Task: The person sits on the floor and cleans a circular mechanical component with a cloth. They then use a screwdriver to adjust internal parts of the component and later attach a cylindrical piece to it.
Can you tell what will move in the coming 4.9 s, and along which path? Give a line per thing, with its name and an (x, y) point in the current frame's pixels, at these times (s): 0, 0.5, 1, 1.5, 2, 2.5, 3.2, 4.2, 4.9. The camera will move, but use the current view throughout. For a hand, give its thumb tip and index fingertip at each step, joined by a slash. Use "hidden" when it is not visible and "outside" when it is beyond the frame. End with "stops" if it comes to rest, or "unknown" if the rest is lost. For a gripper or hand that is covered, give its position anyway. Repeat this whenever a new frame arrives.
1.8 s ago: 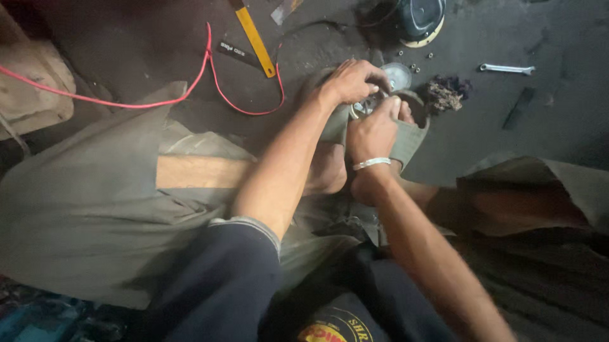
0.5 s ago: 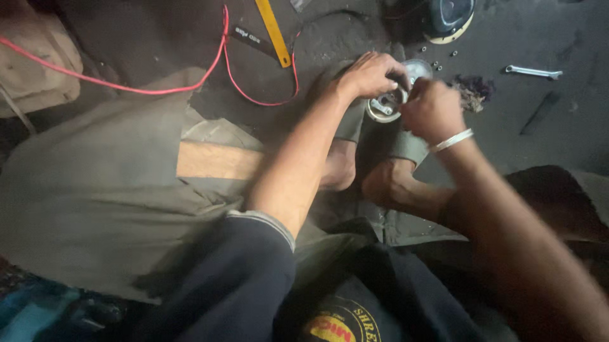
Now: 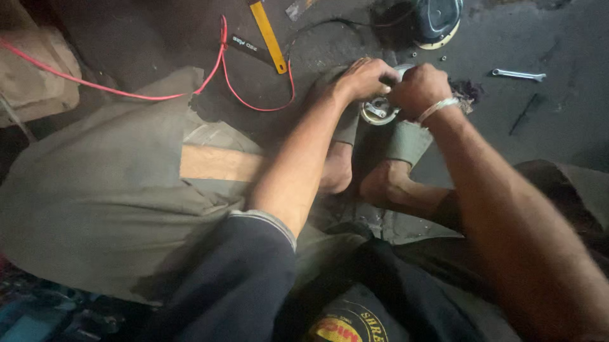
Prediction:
round metal horn housing: (380, 107) (381, 109) (381, 105) (383, 106) (386, 128) (385, 122) (382, 118) hidden (398, 99)
short green-handled screwdriver: hidden hidden hidden hidden hidden (393, 102) (382, 93) hidden hidden
left hand: (386, 90)/(399, 79) (385, 89)/(389, 77) (390, 89)/(401, 83) (390, 76)/(391, 73) (390, 97)/(391, 99) (385, 100)/(406, 98) (383, 98)/(405, 95) (376, 101)/(393, 98) (393, 88)/(411, 82)
right hand: (389, 92)/(407, 90) (409, 81)/(418, 80) (400, 96)/(402, 83) (402, 96)/(400, 91) (400, 120)/(377, 120) (419, 133)/(397, 111) (409, 122)/(408, 125) (373, 117)/(375, 111) (378, 110)/(384, 108)

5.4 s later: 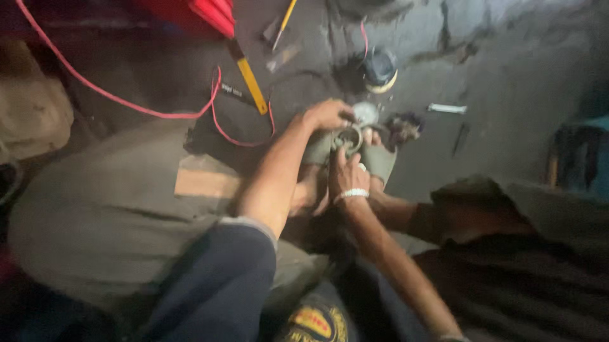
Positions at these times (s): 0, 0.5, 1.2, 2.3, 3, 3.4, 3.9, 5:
round metal horn housing: (347, 140) (340, 141) (340, 137) (366, 177) (206, 114) (256, 119) (377, 280) (438, 301)
short green-handled screwdriver: hidden hidden (382, 134) (382, 111) (312, 106) hidden hidden hidden
dark sandpaper strip: (461, 139) (461, 139) (461, 139) (461, 139) (459, 133) (454, 136) (572, 104) (495, 269)
left hand: (346, 129)/(354, 120) (337, 129)/(349, 123) (346, 125)/(348, 116) (329, 190)/(324, 135) (155, 91)/(201, 79) (168, 86)/(246, 59) (282, 279)/(361, 158) (391, 254)/(449, 237)
right hand: (334, 167)/(343, 147) (353, 158)/(357, 139) (379, 142)/(381, 131) (373, 107)/(370, 87) (462, 139)/(474, 132) (469, 135)/(464, 135) (549, 111)/(589, 97) outside/(554, 331)

